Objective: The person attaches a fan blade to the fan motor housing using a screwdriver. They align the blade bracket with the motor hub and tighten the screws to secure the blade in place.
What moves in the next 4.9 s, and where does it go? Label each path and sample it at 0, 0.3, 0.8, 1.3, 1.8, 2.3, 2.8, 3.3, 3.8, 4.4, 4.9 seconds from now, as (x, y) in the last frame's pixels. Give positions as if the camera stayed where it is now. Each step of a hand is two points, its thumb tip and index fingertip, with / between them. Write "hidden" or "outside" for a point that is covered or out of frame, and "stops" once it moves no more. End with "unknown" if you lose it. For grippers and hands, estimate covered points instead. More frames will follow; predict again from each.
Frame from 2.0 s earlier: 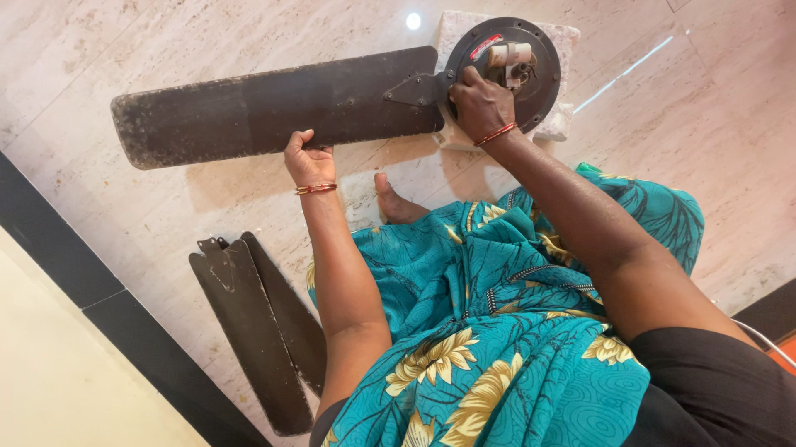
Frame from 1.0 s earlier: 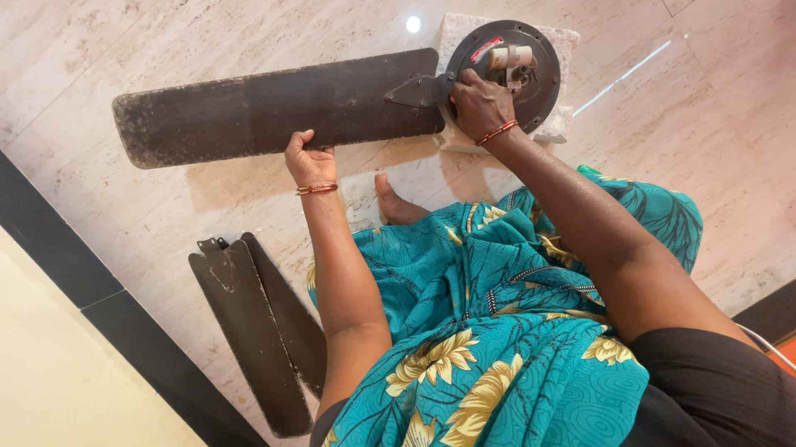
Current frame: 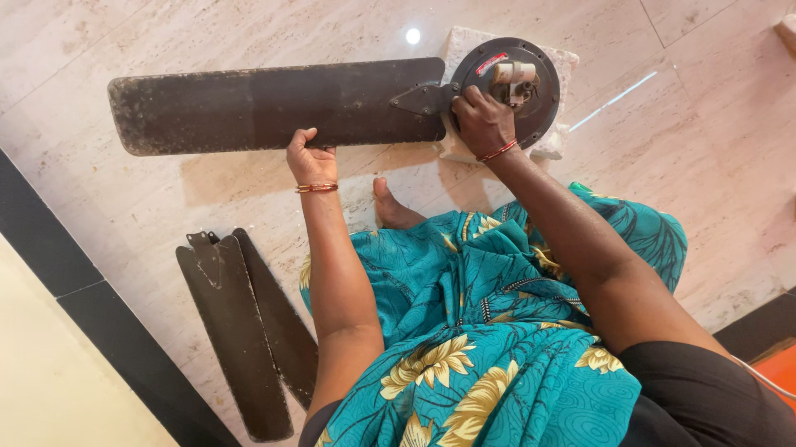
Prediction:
right hand: (456, 108)/(459, 107) (456, 108)/(458, 109) (453, 110)/(453, 107) (455, 105)/(456, 105) (463, 106)/(462, 101) (482, 139)/(481, 134) (483, 142)/(480, 136) (481, 140)/(480, 136) (482, 140)/(480, 135) (482, 143)/(481, 139) (487, 133)/(486, 127)

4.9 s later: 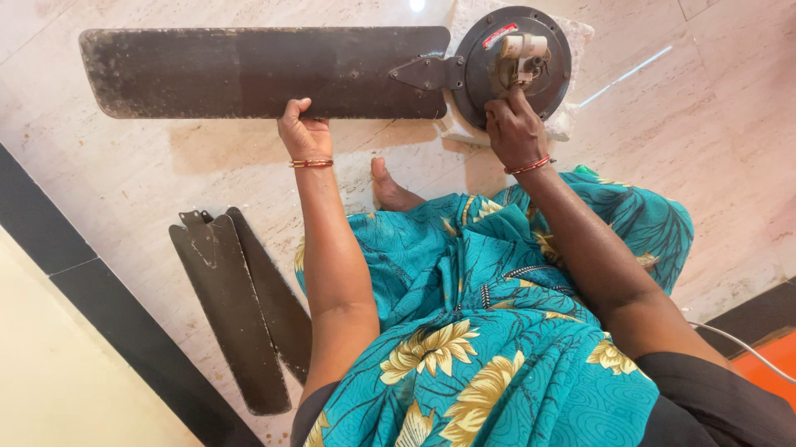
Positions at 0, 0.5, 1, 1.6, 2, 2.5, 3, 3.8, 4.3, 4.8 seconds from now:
right hand: (490, 113)/(490, 107) (482, 94)/(477, 91) (468, 86)/(472, 76) (454, 90)/(451, 79) (453, 88)/(453, 78) (453, 88)/(461, 82) (450, 89)/(461, 85) (468, 88)/(465, 82) (470, 87)/(472, 80) (463, 90)/(468, 86)

